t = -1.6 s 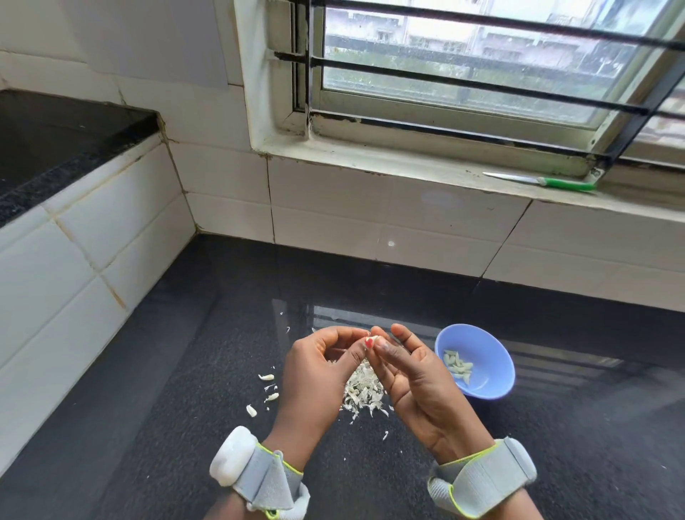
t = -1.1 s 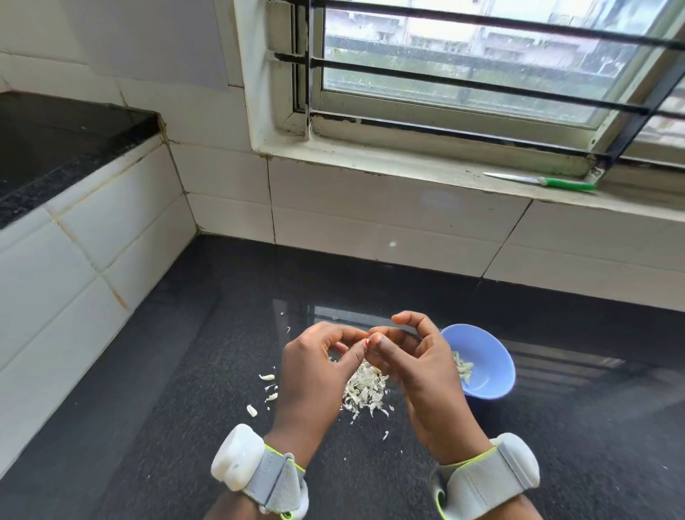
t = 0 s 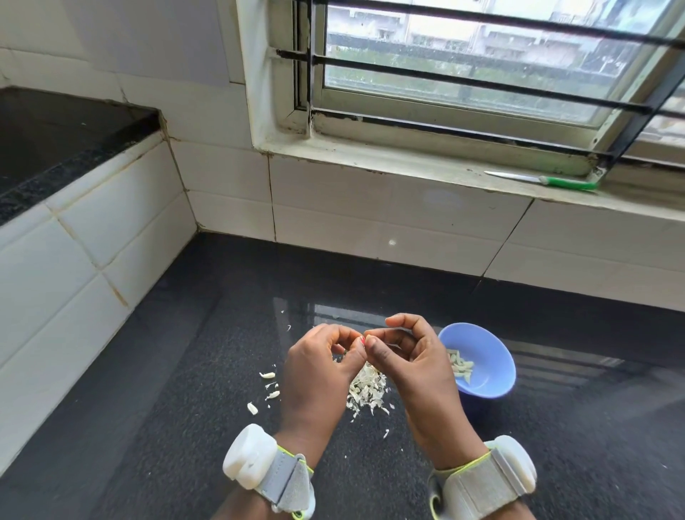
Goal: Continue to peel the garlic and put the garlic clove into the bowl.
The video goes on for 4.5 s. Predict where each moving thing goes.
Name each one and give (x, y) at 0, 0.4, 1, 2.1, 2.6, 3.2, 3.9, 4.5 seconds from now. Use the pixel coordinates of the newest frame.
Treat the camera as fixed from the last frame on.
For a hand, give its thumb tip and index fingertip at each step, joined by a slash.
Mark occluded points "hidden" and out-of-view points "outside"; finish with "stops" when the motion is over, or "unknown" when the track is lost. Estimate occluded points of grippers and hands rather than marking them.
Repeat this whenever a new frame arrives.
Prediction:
slender garlic clove: (268, 375) (268, 375) (268, 375) (268, 375) (290, 374) (253, 355) (336, 351) (348, 360)
left hand: (364, 338)/(360, 343) (361, 339)/(363, 345) (356, 336)/(362, 342) (355, 381)/(362, 388) (291, 372)/(290, 382) (257, 361)/(261, 351) (331, 344)/(337, 346) (340, 352)/(351, 359)
right hand: (367, 344)/(384, 324) (364, 346)/(383, 326) (372, 345)/(382, 322) (456, 343)/(449, 338) (329, 365)/(315, 362) (265, 357)/(261, 353) (339, 353)/(338, 351) (354, 358)/(350, 358)

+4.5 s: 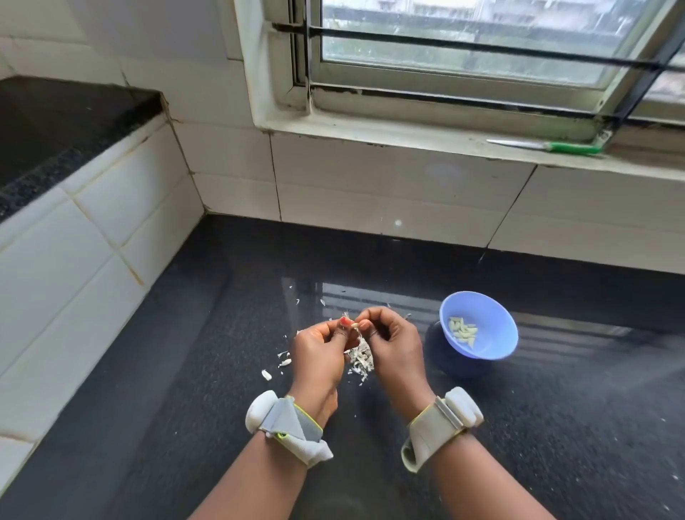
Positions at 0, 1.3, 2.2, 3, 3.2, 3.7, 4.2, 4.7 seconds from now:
left hand: (346, 321)/(357, 326) (357, 320)/(370, 333) (333, 333)/(337, 328) (327, 332)/(330, 329) (342, 330)/(343, 328) (345, 324)/(348, 323) (343, 320)/(345, 317) (353, 333)/(364, 337)
right hand: (360, 326)/(356, 325) (359, 325)/(359, 329) (375, 326)/(378, 328) (340, 348)/(339, 342) (343, 335)/(356, 322) (352, 329)/(370, 315) (347, 331)/(363, 314) (360, 331)/(376, 314)

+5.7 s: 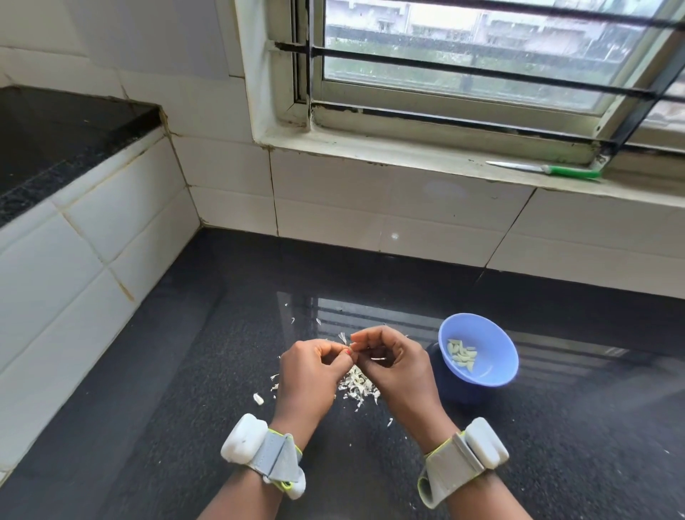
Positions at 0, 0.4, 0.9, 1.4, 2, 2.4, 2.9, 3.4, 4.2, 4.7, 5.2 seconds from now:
left hand: (352, 349)/(355, 356) (352, 347)/(357, 354) (355, 351)/(357, 356) (354, 346)/(356, 346) (352, 347)/(355, 347) (350, 344)/(353, 344) (352, 339)/(354, 340) (360, 342)/(358, 340) (350, 341)/(359, 343) (357, 344)/(355, 346) (353, 343)/(355, 337)
right hand: (352, 357)/(353, 340) (354, 353)/(349, 339) (355, 353)/(351, 344) (353, 355)/(363, 334) (351, 355)/(361, 338) (353, 350)/(353, 338) (363, 341)/(357, 335) (360, 343)/(360, 335) (359, 346)/(357, 341) (353, 345)/(354, 345) (350, 344)/(352, 350)

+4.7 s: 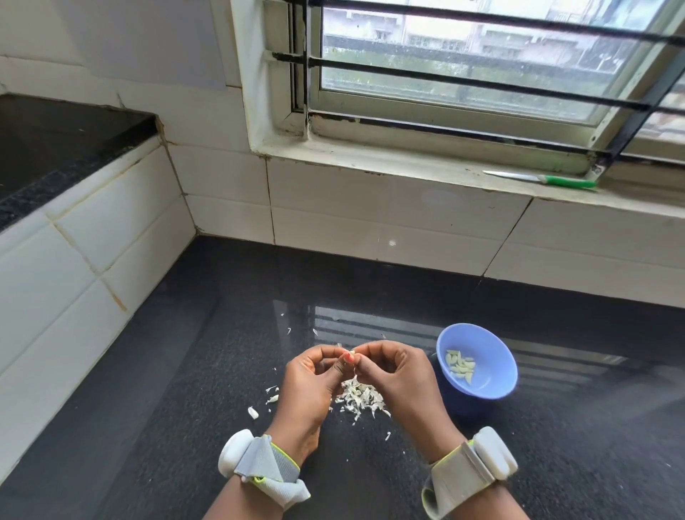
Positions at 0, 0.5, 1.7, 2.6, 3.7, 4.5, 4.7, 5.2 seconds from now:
left hand: (354, 356)/(352, 358) (350, 355)/(352, 349) (352, 355)/(356, 357) (349, 359)/(354, 354) (356, 360)/(358, 359) (350, 357)/(351, 360) (340, 352)/(344, 354) (355, 358)/(357, 356)
right hand: (350, 357)/(351, 357) (347, 356)/(349, 362) (356, 360)/(353, 368) (377, 368)/(362, 367) (357, 363)/(354, 354) stops

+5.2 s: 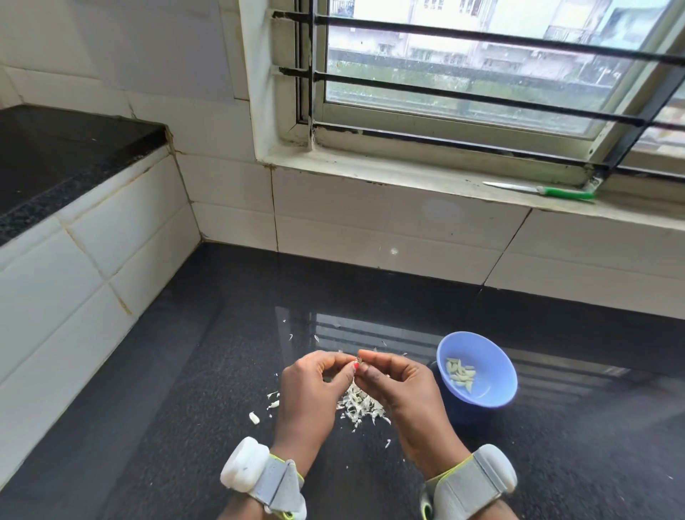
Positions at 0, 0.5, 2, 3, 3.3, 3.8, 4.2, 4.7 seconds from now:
slender garlic clove: (358, 366) (356, 370) (372, 369) hidden hidden hidden hidden hidden
pile of garlic skins: (359, 401) (359, 401) (359, 401) (359, 401) (359, 401) (337, 385) (345, 377) (370, 377)
left hand: (356, 364)/(358, 362) (353, 369)/(356, 371) (349, 385)/(348, 389) (349, 421)/(361, 408) (324, 403)/(324, 409) (269, 407)/(265, 384) (264, 413)/(269, 391) (260, 396)/(270, 386)
right hand: (358, 371)/(356, 356) (354, 375)/(352, 361) (379, 370)/(377, 360) (474, 367)/(453, 350) (417, 354)/(405, 345) (354, 385)/(345, 373) (367, 385)/(355, 375) (307, 433)/(326, 396)

